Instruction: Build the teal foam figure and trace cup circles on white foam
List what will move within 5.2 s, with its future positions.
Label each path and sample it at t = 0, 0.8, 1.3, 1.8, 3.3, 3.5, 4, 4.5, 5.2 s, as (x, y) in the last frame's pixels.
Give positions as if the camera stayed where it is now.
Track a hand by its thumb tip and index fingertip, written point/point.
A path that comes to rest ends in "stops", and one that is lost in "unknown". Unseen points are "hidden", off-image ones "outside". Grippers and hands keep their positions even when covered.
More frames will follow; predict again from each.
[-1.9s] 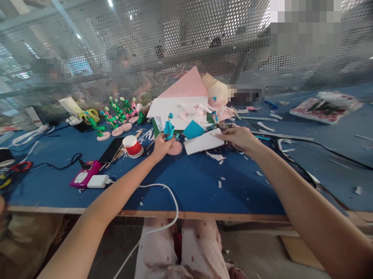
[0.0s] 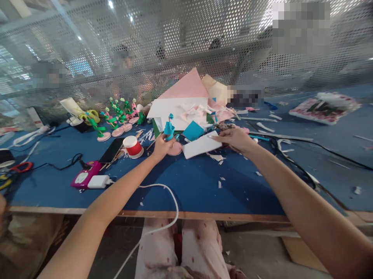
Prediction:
teal foam figure on a pink round base: (169, 133) (169, 134) (168, 134) (169, 133) (169, 134) (169, 134) (169, 133) (168, 132) (160, 92)
white foam rectangle: (202, 145) (201, 147) (205, 144) (209, 132) (203, 137) (202, 141) (202, 141) (211, 123) (239, 82)
left hand: (176, 138)/(172, 140) (175, 138)/(172, 139) (175, 138)/(172, 139) (176, 138)/(172, 139) (176, 138)/(173, 139) (176, 138)/(172, 139) (176, 138)/(172, 139) (174, 137)/(171, 137) (168, 103)/(165, 104)
right hand: (210, 135)/(217, 140) (211, 133)/(217, 139) (213, 128)/(217, 136) (216, 124)/(221, 134) (215, 125)/(222, 134) (213, 127)/(221, 135) (215, 126)/(220, 134) (222, 121)/(231, 126) (246, 80)/(267, 80)

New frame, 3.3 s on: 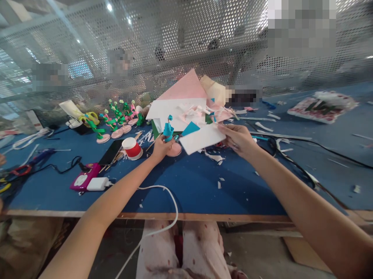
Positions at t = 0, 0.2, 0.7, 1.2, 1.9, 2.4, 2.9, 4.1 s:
teal foam figure on a pink round base: (168, 135) (169, 135) (168, 135) (167, 134) (159, 94) (154, 98) hidden hidden
white foam rectangle: (202, 138) (201, 142) (201, 142) (210, 124) (236, 83) (183, 107) (181, 104) (196, 86)
left hand: (175, 139)/(172, 140) (176, 139)/(172, 140) (175, 139)/(171, 140) (173, 138)/(170, 138) (167, 104)/(164, 105) (164, 106)/(160, 108) unknown
right hand: (214, 125)/(221, 135) (212, 128)/(220, 136) (214, 126)/(219, 135) (220, 122)/(230, 127) (243, 81)/(264, 81) (183, 107)/(197, 109) (179, 110)/(189, 113) (181, 111)/(197, 118)

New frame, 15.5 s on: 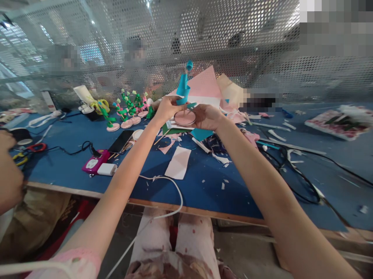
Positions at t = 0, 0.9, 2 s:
teal foam figure on a pink round base: (184, 94) (184, 94) (168, 88)
left hand: (193, 105)/(186, 104) (193, 107)/(185, 105) (175, 101)/(169, 102)
right hand: (192, 111)/(184, 108) (192, 114)/(184, 111) (177, 164)/(177, 143)

